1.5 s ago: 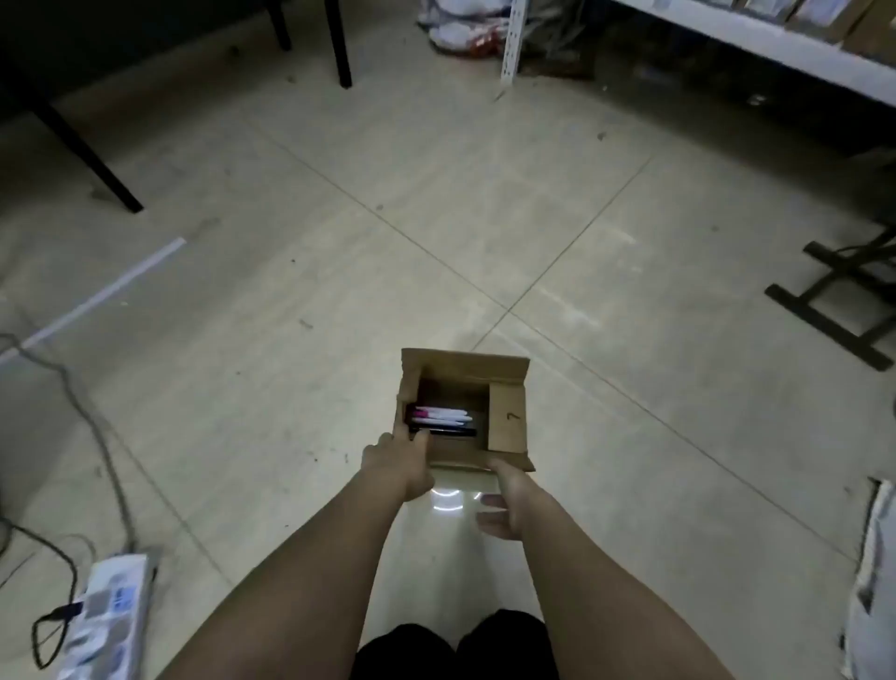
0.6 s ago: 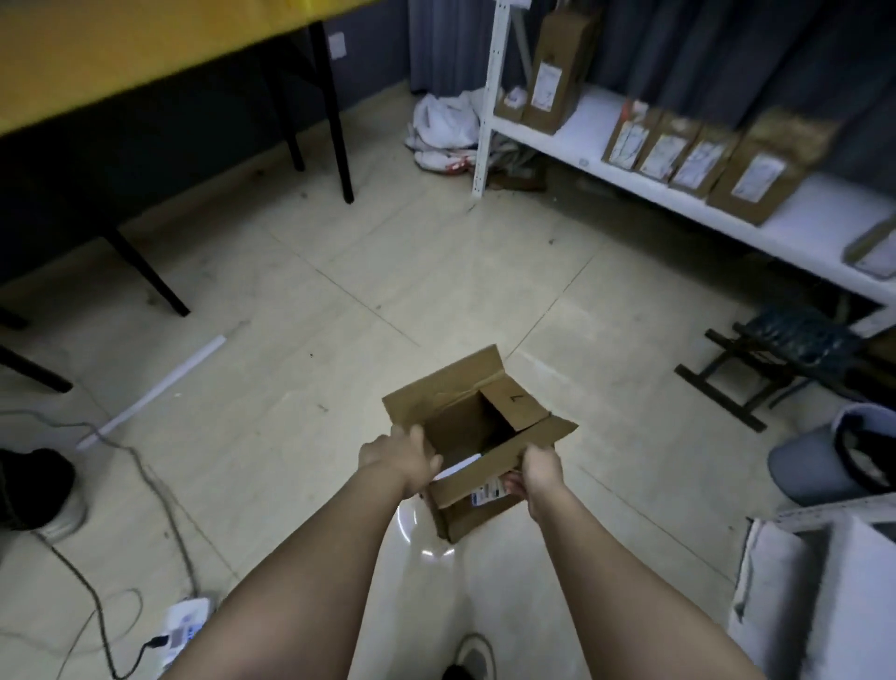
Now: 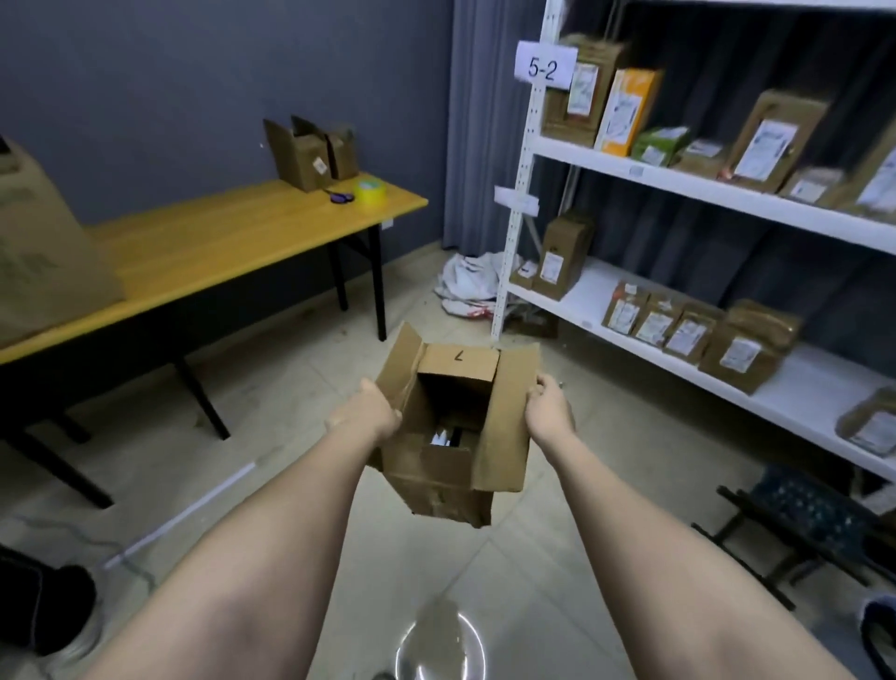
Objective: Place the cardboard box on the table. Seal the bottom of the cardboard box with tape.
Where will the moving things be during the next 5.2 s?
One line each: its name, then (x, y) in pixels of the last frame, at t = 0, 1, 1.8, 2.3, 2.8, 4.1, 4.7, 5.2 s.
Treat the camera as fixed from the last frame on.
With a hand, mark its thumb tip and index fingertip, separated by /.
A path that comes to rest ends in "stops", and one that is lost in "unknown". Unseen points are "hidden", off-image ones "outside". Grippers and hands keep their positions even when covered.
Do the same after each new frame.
open cardboard box marked 7: (451, 432) (368, 261) (272, 211) (226, 214) (200, 214) (176, 219) (174, 207) (160, 210)
left hand: (396, 410)/(368, 397) (315, 199)/(311, 208) (229, 155)/(228, 160) (177, 154)/(178, 161) (153, 155)/(153, 161) (116, 167)/(121, 175) (111, 133)/(98, 129) (237, 127)/(238, 128)
right hand: (535, 384)/(529, 376) (408, 203)/(408, 209) (298, 144)/(301, 152) (244, 145)/(244, 153) (214, 149)/(217, 157) (184, 155)/(189, 164) (180, 132)/(187, 151) (271, 143)/(271, 147)

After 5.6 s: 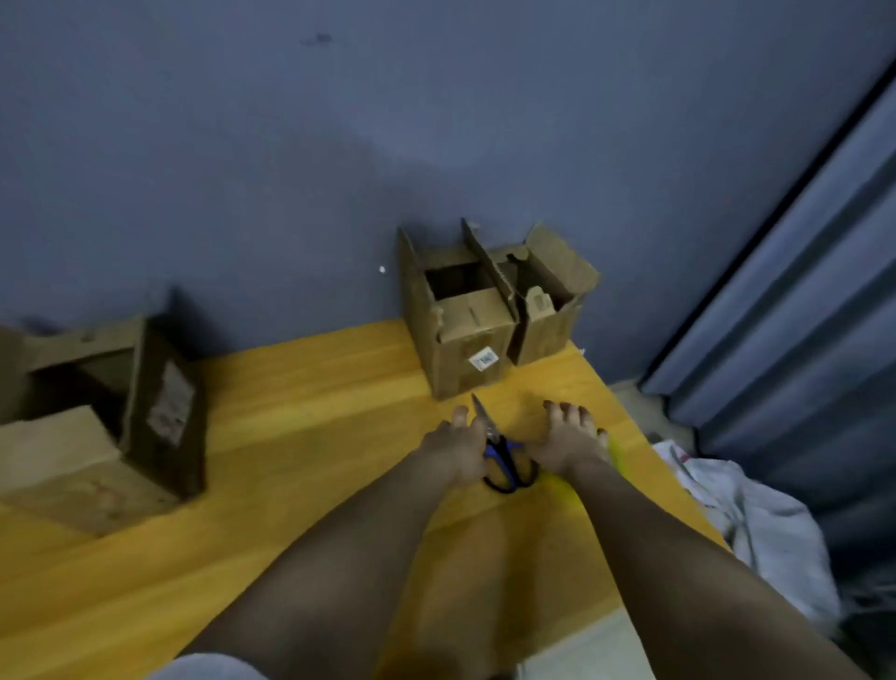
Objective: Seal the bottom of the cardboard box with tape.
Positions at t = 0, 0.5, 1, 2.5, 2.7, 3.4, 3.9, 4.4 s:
yellowish packing tape roll: (577, 470) (578, 473) (578, 460) (314, 484) (266, 510) (223, 563) (87, 553) outside
blue-handled scissors: (501, 451) (501, 451) (501, 451) (382, 474) (335, 493) (300, 528) outside outside
left hand: (488, 458)/(483, 415) (573, 489)/(553, 433) (573, 472)/(579, 450) (303, 569)/(291, 530) (256, 555)/(254, 515) (204, 609)/(206, 564) (5, 567)/(49, 557) outside
right hand: (516, 437)/(550, 398) (561, 456)/(569, 414) (598, 433)/(588, 407) (362, 519)/(385, 463) (313, 540)/(345, 483) (279, 564)/(308, 510) outside/(75, 461) outside

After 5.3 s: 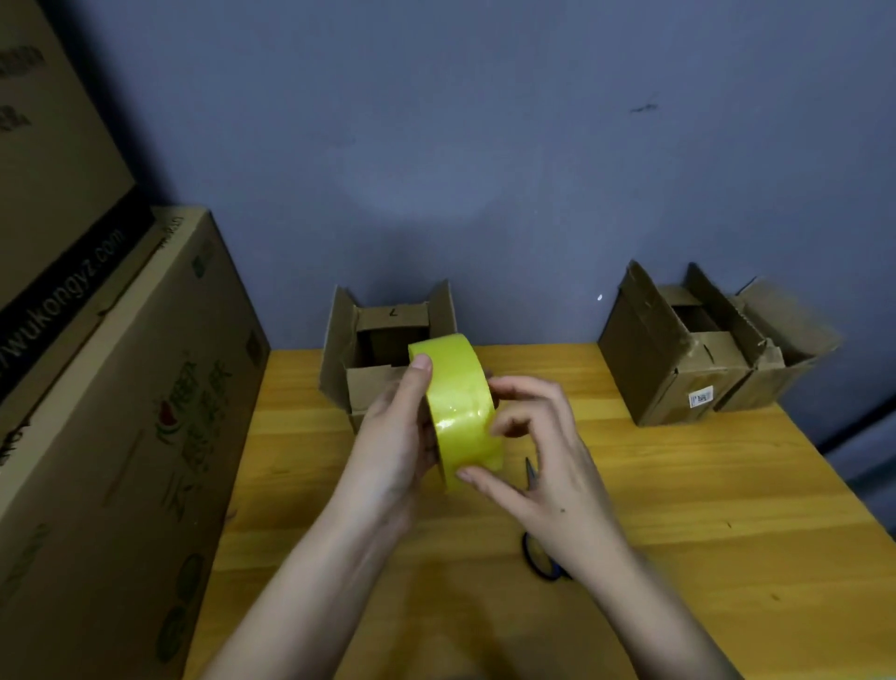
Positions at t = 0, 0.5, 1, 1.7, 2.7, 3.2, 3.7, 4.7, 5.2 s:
yellowish packing tape roll: (456, 409) (456, 406) (468, 385) (465, 386) (472, 393) (507, 393) (512, 384) (525, 378) (527, 381)
left hand: (429, 356)/(462, 361) (436, 354)/(454, 366) (449, 335)/(465, 350) (453, 342)/(462, 346) (463, 350)/(465, 354) (487, 383)/(501, 396) (488, 380)/(509, 387) (504, 375)/(519, 365) (471, 389)/(485, 364)
right hand: (459, 464)/(485, 422) (452, 464)/(478, 393) (460, 442)/(487, 359) (455, 442)/(492, 356) (472, 453)/(508, 381) (474, 449)/(538, 412) (485, 443)/(536, 416) (490, 431)/(544, 419) (495, 439)/(552, 428)

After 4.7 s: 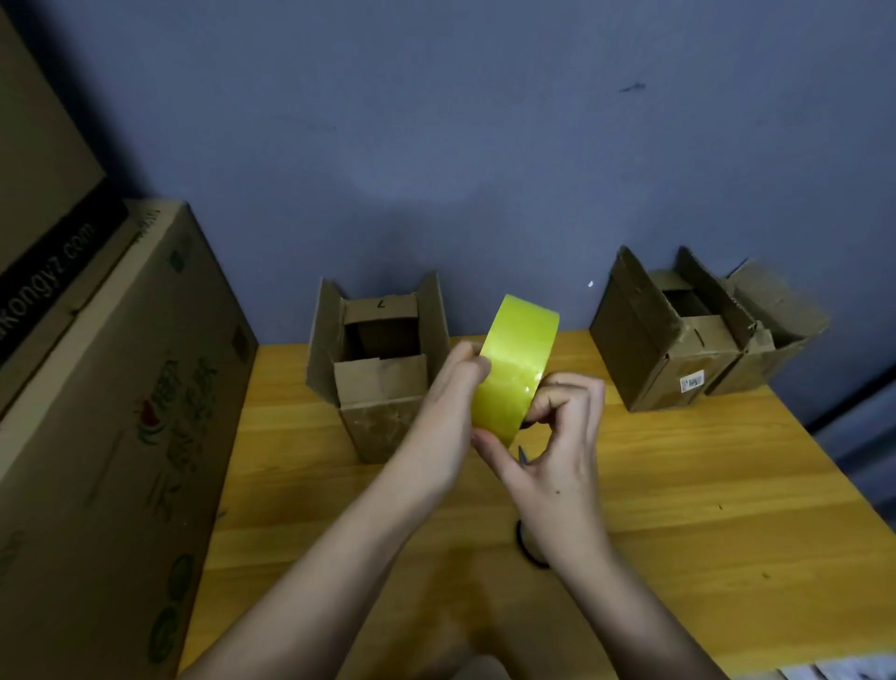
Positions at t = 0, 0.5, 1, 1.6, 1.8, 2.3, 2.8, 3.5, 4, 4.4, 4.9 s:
yellowish packing tape roll: (512, 369) (516, 372) (510, 378) (491, 380) (491, 382) (467, 383) (470, 384) (478, 397) (466, 459) (474, 473) (435, 477)
left hand: (491, 366)/(507, 356) (460, 381)/(473, 355) (460, 372)/(464, 354) (507, 416)/(520, 366) (527, 425)/(509, 362) (523, 430)/(495, 351) (514, 421)/(497, 376) (521, 432)/(509, 395) (499, 445)/(489, 445) (495, 461)/(479, 459) (467, 447)/(437, 446)
right hand: (478, 424)/(533, 410) (483, 432)/(540, 419) (483, 435)/(534, 421) (517, 405)/(537, 353) (511, 384)/(508, 348) (505, 385)/(509, 378) (518, 377)/(519, 367) (507, 388)/(511, 386) (487, 420)/(497, 406) (507, 416)/(509, 415) (487, 438)/(489, 433)

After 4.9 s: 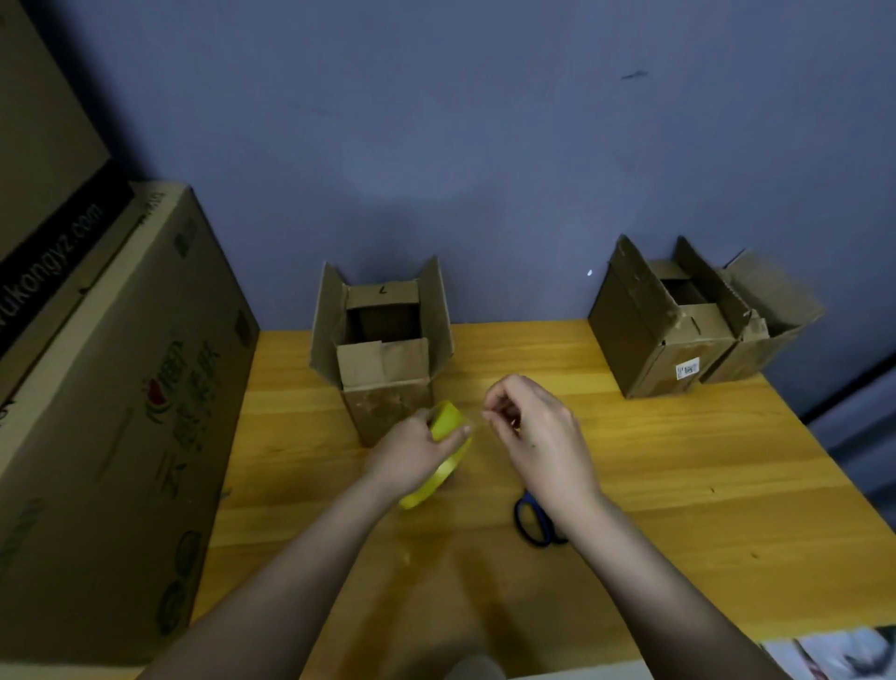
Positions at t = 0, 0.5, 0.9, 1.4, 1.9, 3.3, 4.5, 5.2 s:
yellowish packing tape roll: (437, 454) (466, 511) (459, 513) (443, 508) (460, 487) stops
blue-handled scissors: (536, 510) (536, 510) (536, 510) (536, 510) (536, 510) (551, 467) (522, 459) (527, 463)
left hand: (468, 426)/(439, 426) (481, 493)/(476, 488) (476, 478)/(478, 480) (465, 464)/(461, 480) (463, 462)/(441, 425) (464, 423)/(466, 421) (460, 416)/(462, 415) (430, 393)/(431, 387)
right hand: (488, 416)/(490, 410) (482, 408)/(476, 394) (503, 410)/(483, 390) (485, 421)/(471, 405) (459, 422)/(459, 410) (550, 494)/(563, 478) (520, 481)/(535, 456) (527, 480)/(543, 448)

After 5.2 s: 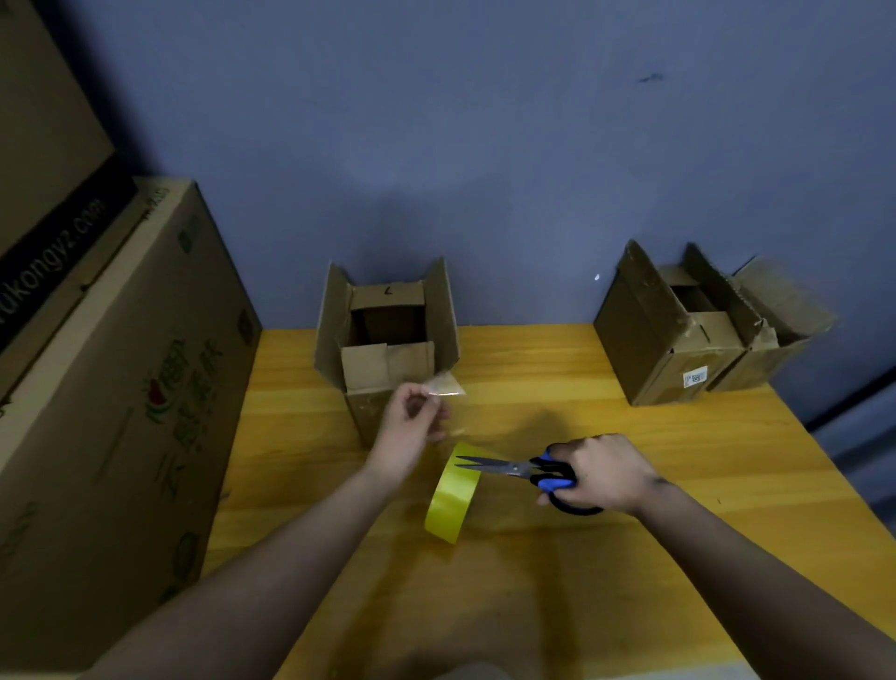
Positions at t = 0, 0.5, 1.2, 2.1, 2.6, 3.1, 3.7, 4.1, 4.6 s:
yellowish packing tape roll: (456, 494) (456, 489) (457, 498) (508, 494) (537, 497) (537, 498) stops
blue-handled scissors: (535, 474) (534, 479) (595, 449) (601, 524) (617, 536) stops
cut piece of clear tape: (442, 387) (436, 430) (434, 423) (585, 478) (605, 493) (590, 457) (530, 409) (460, 390) (406, 354)
left hand: (435, 399)/(437, 392) (451, 462)/(435, 420) (465, 511)/(433, 426) (522, 522)/(582, 479) (540, 527)/(604, 491) (580, 519)/(595, 459) (511, 403)/(528, 407) (440, 386)/(453, 384) (361, 324)/(367, 297)
right hand: (533, 490)/(549, 457) (530, 496)/(551, 461) (590, 456)/(617, 432) (607, 542)/(627, 529) (615, 540)/(644, 529) (616, 545)/(650, 543) (538, 409)/(542, 404) (467, 391)/(466, 378) (422, 339)/(420, 336)

